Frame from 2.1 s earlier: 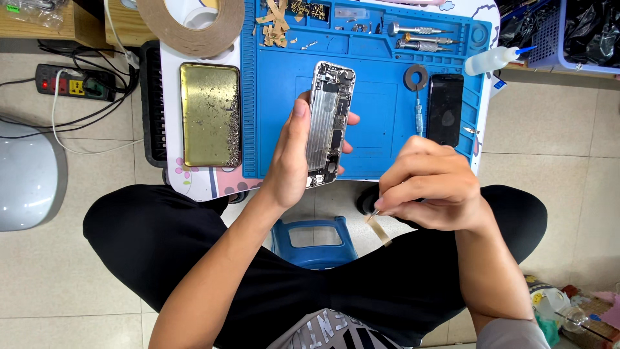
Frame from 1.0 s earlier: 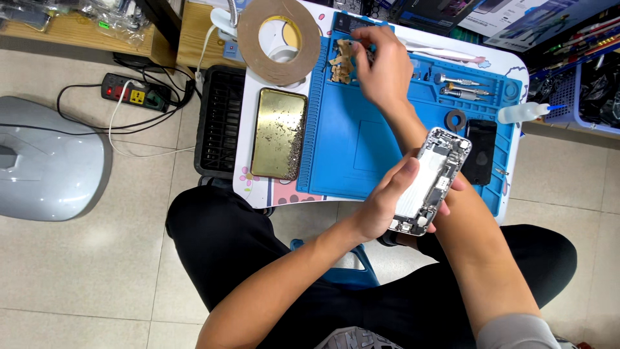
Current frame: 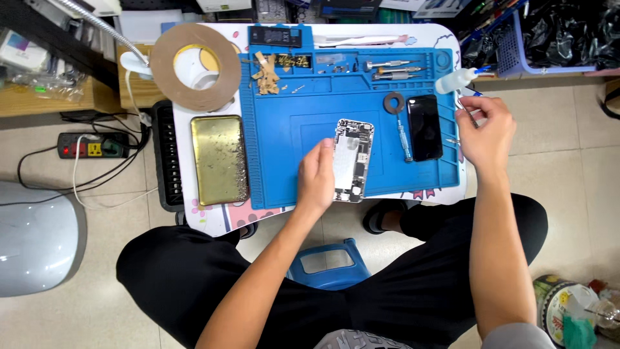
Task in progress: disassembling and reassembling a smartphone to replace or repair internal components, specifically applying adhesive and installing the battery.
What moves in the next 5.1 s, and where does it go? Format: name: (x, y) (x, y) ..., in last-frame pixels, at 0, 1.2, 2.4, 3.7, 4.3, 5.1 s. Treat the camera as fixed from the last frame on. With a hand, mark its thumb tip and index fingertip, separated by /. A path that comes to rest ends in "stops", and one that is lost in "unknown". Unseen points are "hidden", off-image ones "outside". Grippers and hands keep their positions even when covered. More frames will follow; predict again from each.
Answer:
open smartphone chassis: (352, 161) (326, 152) stops
black phone battery: (275, 37) (275, 37) (298, 17) (324, 152) (319, 142) (322, 135)
metal tweezers: (469, 114) (447, 135) stops
left hand: (330, 145)/(346, 158) (320, 152)/(309, 135) (314, 151)/(302, 131) (317, 147)/(315, 124) (309, 137)/(304, 115) (313, 130)/(307, 109)
right hand: (462, 110)/(463, 99) (392, 96)/(386, 95) (305, 9)/(313, 21) (342, 168)/(335, 153) (337, 164)/(334, 143) (337, 164)/(336, 151)

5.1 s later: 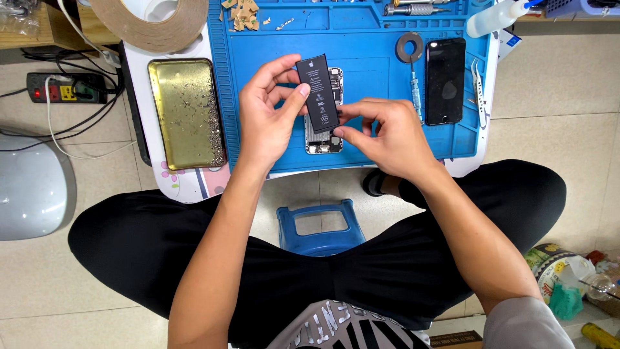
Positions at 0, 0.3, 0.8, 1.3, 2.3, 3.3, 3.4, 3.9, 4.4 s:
black phone battery: (318, 94) (324, 94) (320, 106) (318, 110) stops
left hand: (306, 87)/(299, 58) (314, 87)/(306, 59) (312, 94)/(309, 66) (311, 99)/(311, 74) (289, 115)/(290, 87) (299, 122)/(296, 98) (299, 122)/(297, 98) (302, 125)/(299, 100) (310, 125)/(301, 99)
right hand: (335, 132)/(335, 116) (341, 126)/(340, 112) (356, 112)/(350, 105) (334, 136)/(331, 93) (322, 146)/(321, 95) (320, 144)/(317, 94) stops

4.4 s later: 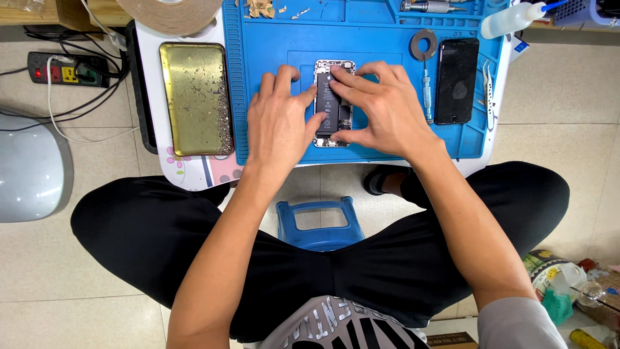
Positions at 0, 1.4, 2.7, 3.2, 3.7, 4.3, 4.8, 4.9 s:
left hand: (323, 116)/(315, 89) (326, 122)/(315, 90) (334, 119)/(336, 85) (333, 120)/(334, 86) (332, 122)/(335, 81) stops
right hand: (331, 139)/(332, 82) (333, 138)/(331, 83) (355, 110)/(354, 92) (347, 118)/(352, 119) stops

